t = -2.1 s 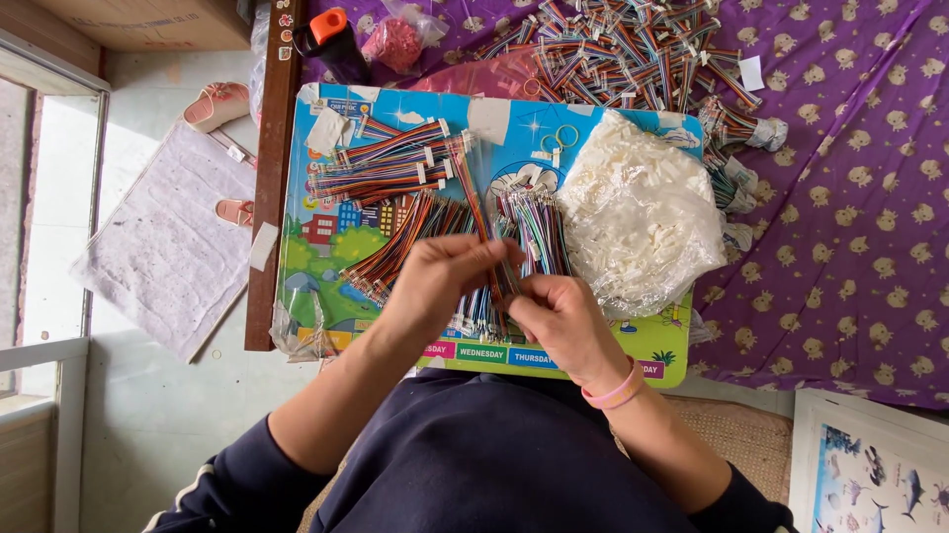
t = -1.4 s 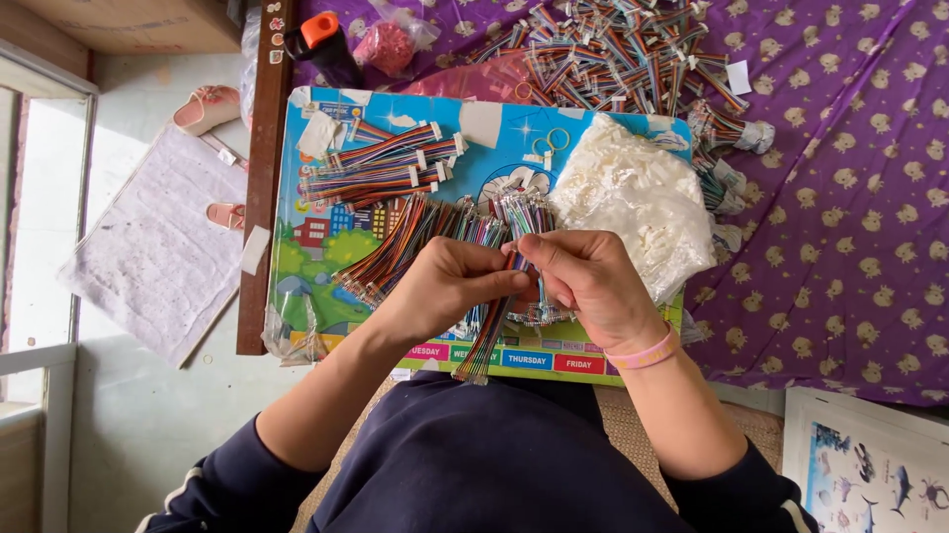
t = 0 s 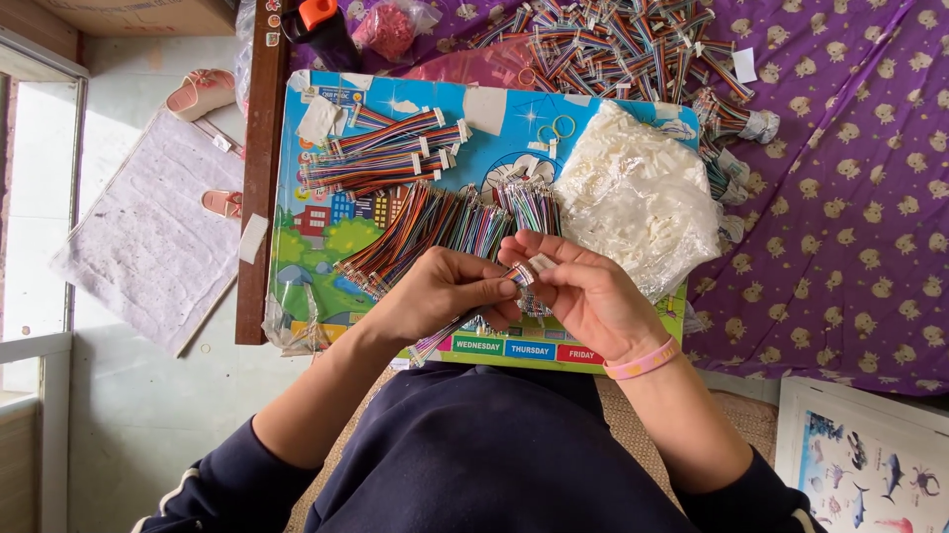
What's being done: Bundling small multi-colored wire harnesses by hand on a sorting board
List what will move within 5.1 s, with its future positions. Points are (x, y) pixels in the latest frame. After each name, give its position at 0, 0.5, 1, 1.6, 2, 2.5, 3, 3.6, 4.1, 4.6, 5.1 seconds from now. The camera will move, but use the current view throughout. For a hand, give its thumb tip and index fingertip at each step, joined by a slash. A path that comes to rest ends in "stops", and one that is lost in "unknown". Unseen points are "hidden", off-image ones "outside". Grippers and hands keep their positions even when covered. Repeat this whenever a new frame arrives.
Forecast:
multi-colored wire harness: (469, 312) (470, 317) (450, 317) (448, 319) (445, 314) (440, 310) (439, 306) (438, 307) (436, 311) stops
small white plastic connector: (543, 264) (536, 274) (530, 285) (533, 295) (531, 296) (531, 293) (528, 296) (528, 298) (528, 297) (527, 301) (522, 294)
left hand: (517, 291)/(519, 304) (521, 297)/(521, 311) (512, 309)/(510, 310) (513, 319)/(511, 322) (510, 316)/(506, 319) stops
right hand: (542, 273)/(520, 236) (536, 270)/(520, 246) (543, 285)/(529, 274) (546, 295)/(529, 279) (545, 295)/(527, 282) (537, 294)/(527, 284) (534, 299)/(524, 287) stops

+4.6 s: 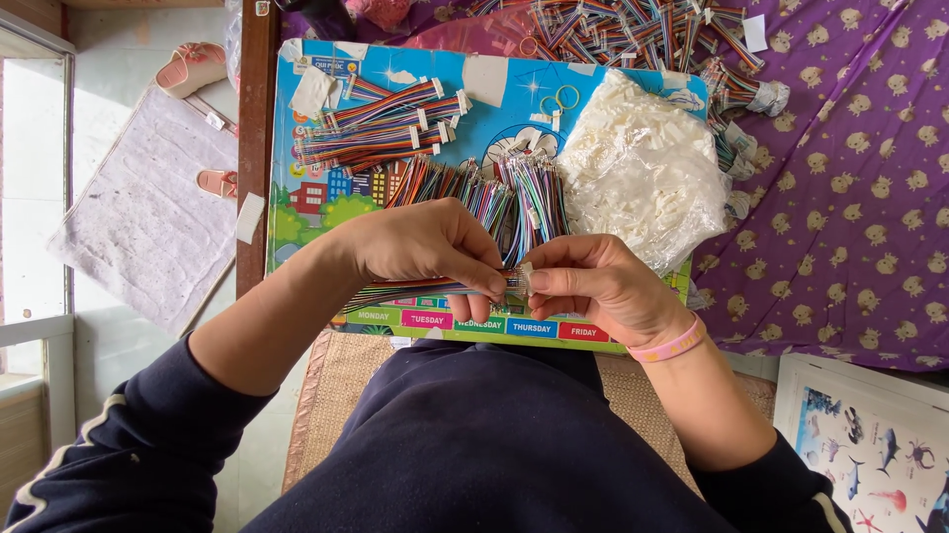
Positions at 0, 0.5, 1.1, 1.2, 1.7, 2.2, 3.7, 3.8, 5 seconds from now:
multi-colored wire harness: (433, 287) (430, 293) (432, 295) (435, 295) (437, 291) (498, 246) hidden hidden hidden
multi-colored wire harness: hidden hidden hidden hidden hidden hidden (426, 225) (425, 224) (490, 282)
small white plastic connector: (528, 278) (523, 272) (516, 274) (517, 271) (512, 271) (526, 244) hidden hidden hidden
left hand: (505, 296)/(513, 298) (506, 289)/(510, 294) (503, 286)/(502, 297) (505, 281)/(505, 297) (504, 283)/(495, 306) (507, 248)/(496, 276) (417, 231)/(401, 246) (421, 225)/(418, 247) (536, 239)/(528, 263)
right hand: (534, 280)/(524, 269) (531, 275)/(520, 265) (514, 279)/(516, 271) (518, 275)/(517, 267) (508, 279)/(506, 270) (523, 247)/(522, 238) (512, 240)/(495, 245) (465, 265)/(447, 280) (521, 199)/(513, 216)

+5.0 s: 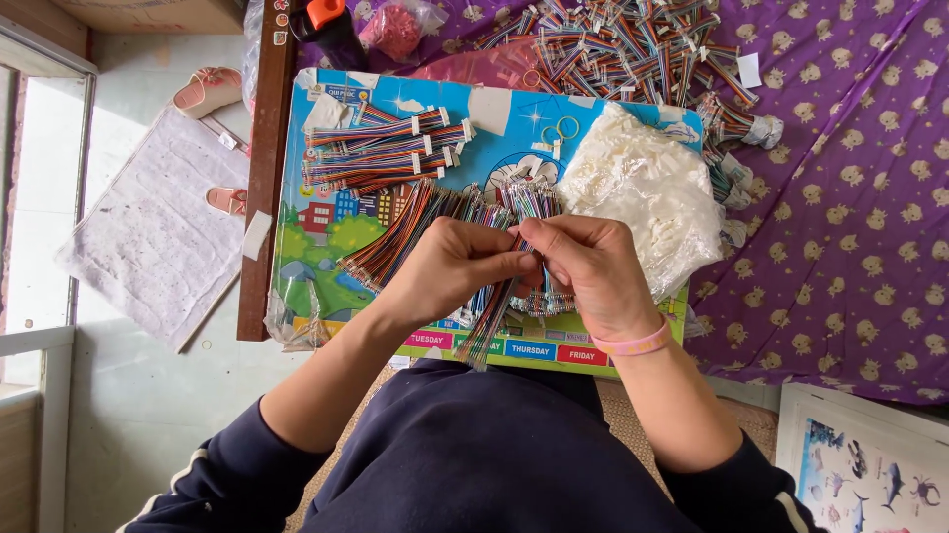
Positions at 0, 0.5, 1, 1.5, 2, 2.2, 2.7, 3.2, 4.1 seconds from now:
multi-colored wire harness: (497, 301) (498, 305) (481, 304) (467, 311) (465, 311) (463, 317) (451, 315) stops
small white plastic connector: hidden hidden hidden hidden (538, 272) (535, 285) (535, 294) stops
left hand: (542, 260)/(534, 283) (535, 271)/(532, 279) (538, 258)/(537, 275) (519, 281)/(521, 293) (516, 283)/(518, 295) (522, 298)/(522, 305) (519, 312)/(519, 315) (523, 310)/(523, 313) (516, 311)/(514, 316)
right hand: (528, 222)/(520, 238) (539, 220)/(522, 240) (534, 220)/(530, 248) (548, 265)/(541, 217) (535, 284)/(510, 262) (534, 296)/(523, 280) (545, 295)/(534, 286) (548, 292)/(536, 282) (536, 300)/(533, 293)

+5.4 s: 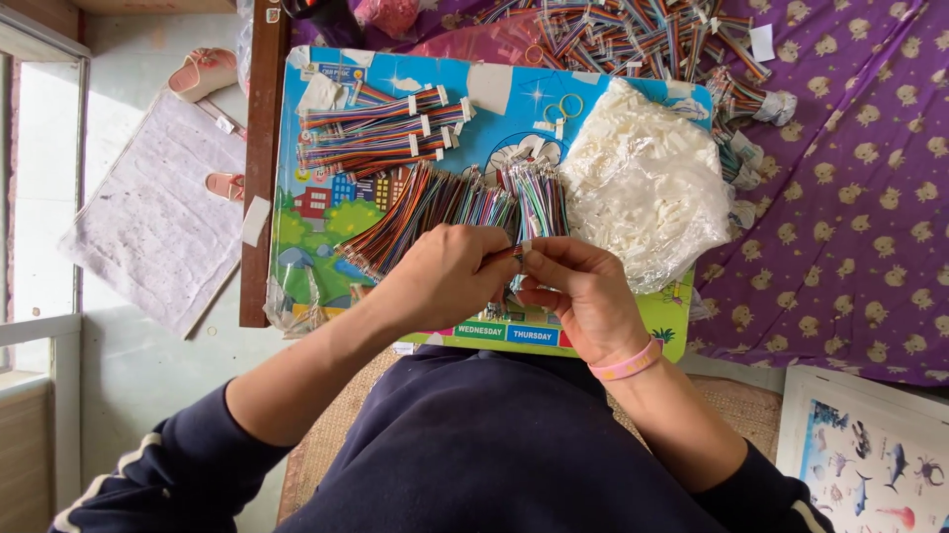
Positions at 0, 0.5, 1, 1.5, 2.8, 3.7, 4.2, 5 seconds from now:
multi-colored wire harness: (497, 259) (480, 268) (442, 246) (443, 217) hidden hidden hidden hidden
multi-colored wire harness: hidden hidden hidden hidden (440, 234) (482, 198) (487, 184) (478, 293)
small white plastic connector: (526, 252) (525, 263) (534, 251) (525, 233) hidden hidden hidden hidden
handful of white plastic connectors: hidden hidden hidden hidden (675, 245) (544, 265) (538, 273) (559, 257)
left hand: (513, 260)/(497, 284) (495, 246)/(493, 265) (511, 251)/(518, 256) (496, 229)/(510, 243) (442, 236)/(448, 233) (494, 210)/(490, 214) (506, 230)/(508, 252) (533, 243)/(528, 258)
right hand: (529, 257)/(526, 248) (527, 265)/(526, 256) (547, 250)/(538, 247) (551, 244)/(539, 236) (686, 211)/(672, 210) (524, 215)/(509, 242) (500, 263)/(499, 273) (522, 213)/(514, 226)

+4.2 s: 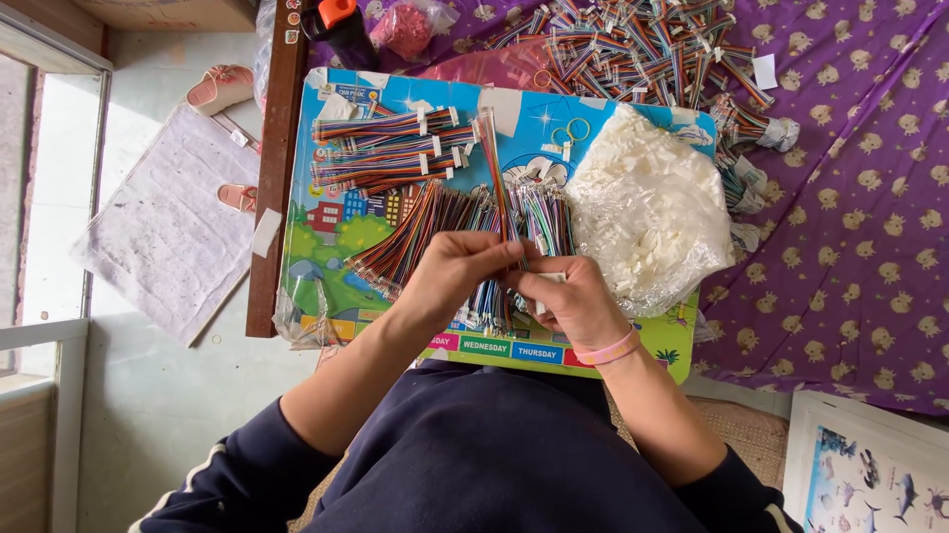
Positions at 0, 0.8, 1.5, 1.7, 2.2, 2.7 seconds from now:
multi-colored wire harness: (498, 200) (489, 305) (478, 297) (477, 297) (468, 311) (467, 309)
handful of white plastic connectors: (546, 287) (568, 272) (574, 270) (575, 271) (569, 280) (576, 280)
left hand: (516, 245)/(518, 266) (544, 257)/(538, 272) (530, 257)/(530, 264) (525, 256)/(527, 264) (523, 287)/(528, 296) (523, 286)/(523, 296)
right hand: (509, 277)/(507, 286) (533, 228)/(524, 241) (536, 239)/(531, 253) (541, 238)/(532, 251) (553, 254)/(515, 231) (532, 276)/(520, 270)

